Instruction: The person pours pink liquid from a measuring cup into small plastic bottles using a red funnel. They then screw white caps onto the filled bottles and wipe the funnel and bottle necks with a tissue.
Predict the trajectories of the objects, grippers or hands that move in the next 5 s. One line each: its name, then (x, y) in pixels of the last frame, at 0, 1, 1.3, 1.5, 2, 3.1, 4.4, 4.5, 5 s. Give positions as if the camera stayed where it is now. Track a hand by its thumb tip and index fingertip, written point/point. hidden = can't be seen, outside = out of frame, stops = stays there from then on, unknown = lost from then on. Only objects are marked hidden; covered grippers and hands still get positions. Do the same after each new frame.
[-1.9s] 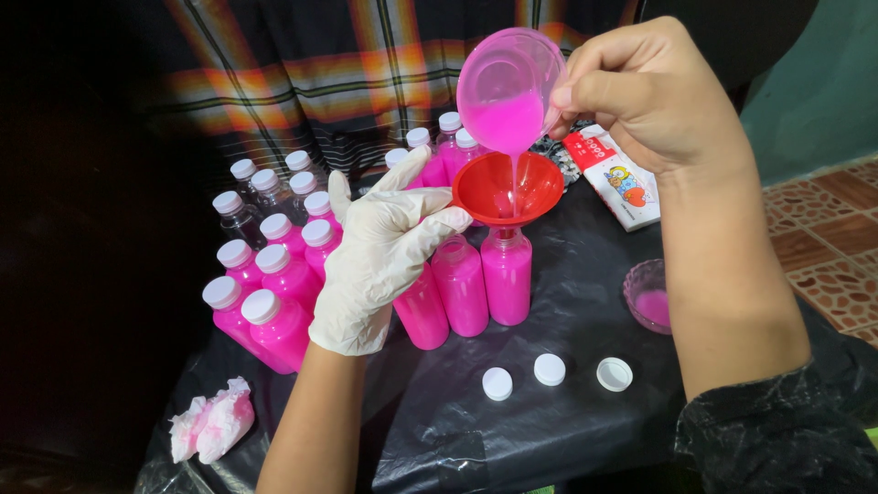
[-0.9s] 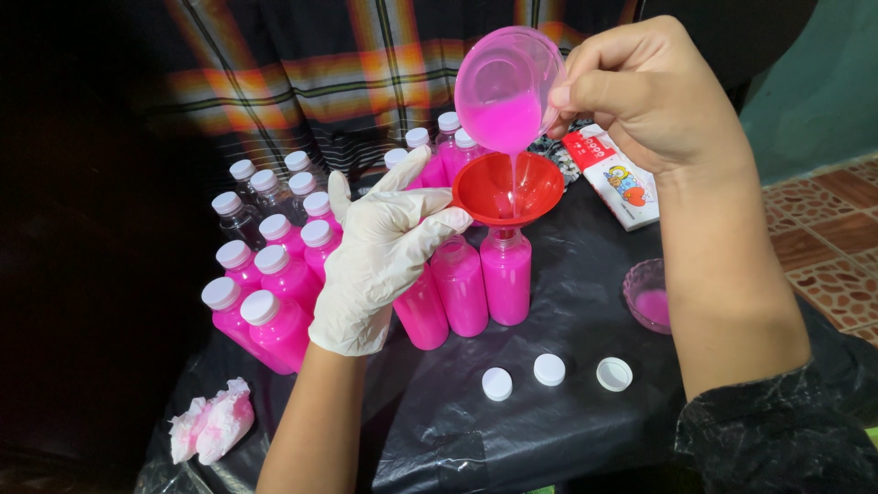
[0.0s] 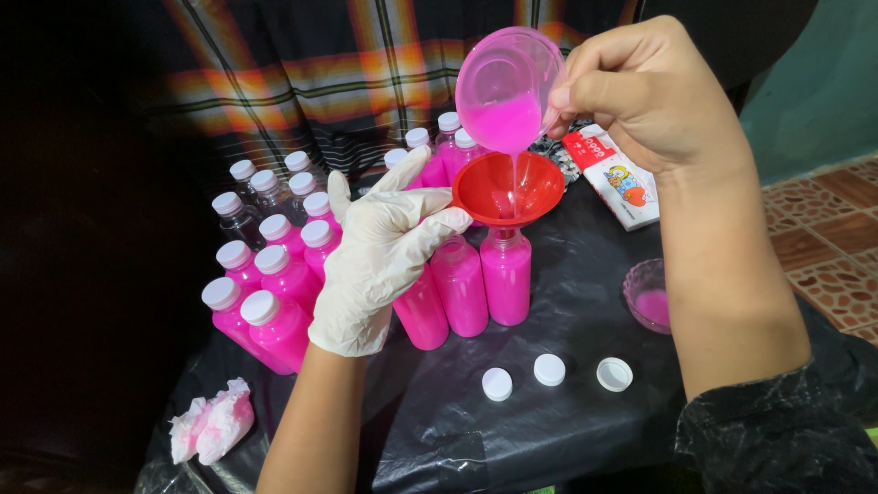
left hand: (471, 218)/(478, 210) (470, 216)/(478, 212) (469, 217)/(477, 216) (468, 217)/(473, 227) (468, 214)/(471, 230) (468, 214)/(472, 225) (467, 219)/(473, 226) (466, 221)/(474, 221) (467, 222)/(474, 217)
right hand: (566, 98)/(564, 96) (572, 82)/(567, 96) (577, 79)/(577, 100) (579, 79)/(581, 99) (582, 75)/(584, 95) (583, 74)/(580, 94) (583, 77)/(577, 93) (584, 79)/(576, 92) (569, 102)/(566, 105)

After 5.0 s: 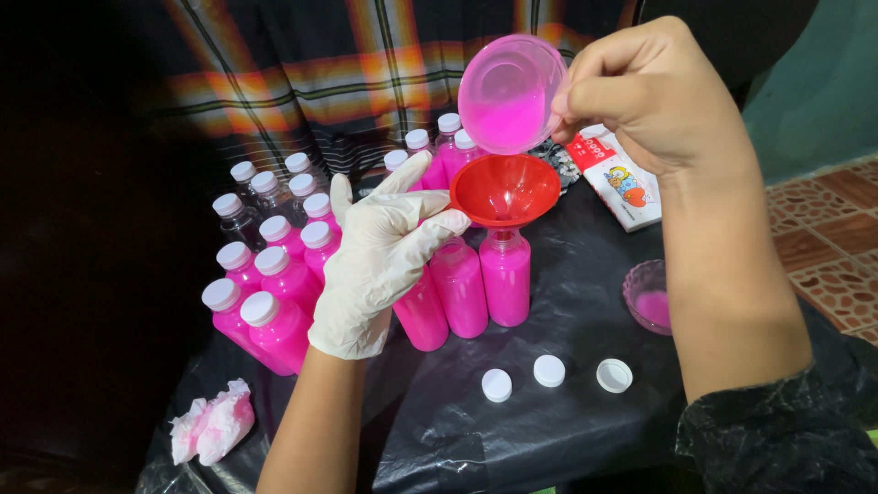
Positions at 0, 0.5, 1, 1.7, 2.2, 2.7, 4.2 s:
clear plastic measuring cup: (512, 95) (511, 97) (510, 93) (513, 93) (519, 91) (525, 113) (556, 133)
right hand: (568, 102)/(565, 105) (566, 106)/(563, 106) (564, 103)/(560, 105) (571, 83)/(569, 99) (584, 74)/(582, 89) (592, 86)/(598, 102) (616, 113)/(625, 123)

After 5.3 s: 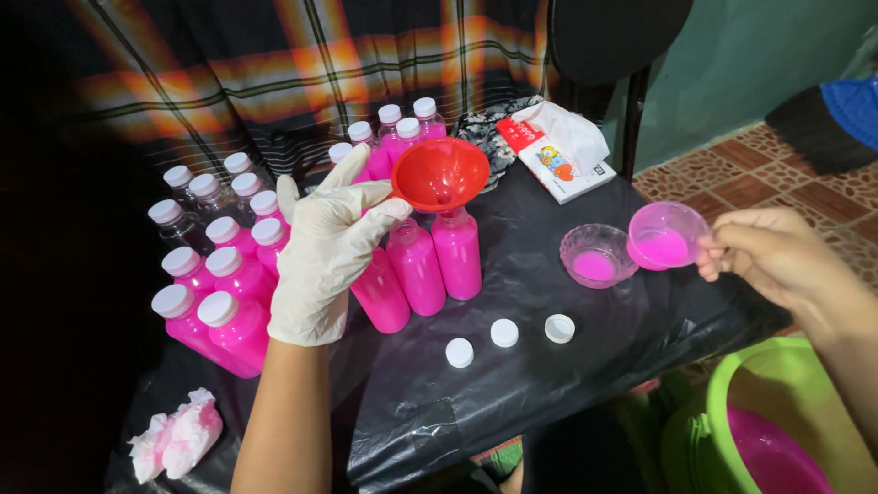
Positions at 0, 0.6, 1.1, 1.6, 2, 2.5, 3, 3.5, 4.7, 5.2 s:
clear plastic measuring cup: (665, 236) (606, 246) (600, 247) (602, 241) (610, 231) (608, 246) (602, 253) (600, 254) (595, 251) (594, 248)
right hand: (714, 237)/(706, 247) (642, 241)/(642, 254) (636, 243)/(632, 258) (642, 248)/(633, 261) (637, 253)/(642, 254) (645, 264)/(646, 267) (641, 275)/(631, 274) (630, 275)/(625, 275) (622, 277)/(617, 278) (614, 283)/(611, 280)

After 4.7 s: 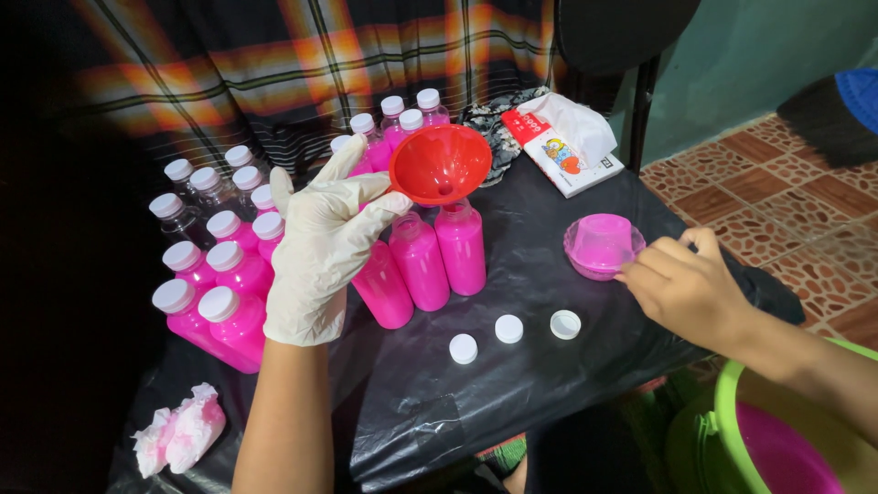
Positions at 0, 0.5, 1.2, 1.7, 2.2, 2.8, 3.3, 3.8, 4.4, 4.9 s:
right hand: (630, 270)/(625, 271) (622, 275)/(619, 273) (620, 268)/(615, 264) (658, 232)/(655, 224) (616, 251)/(628, 257) (646, 263)/(634, 258) (653, 261)/(637, 261) (637, 262)/(622, 254) (628, 261)/(639, 256) (664, 249)/(669, 244)

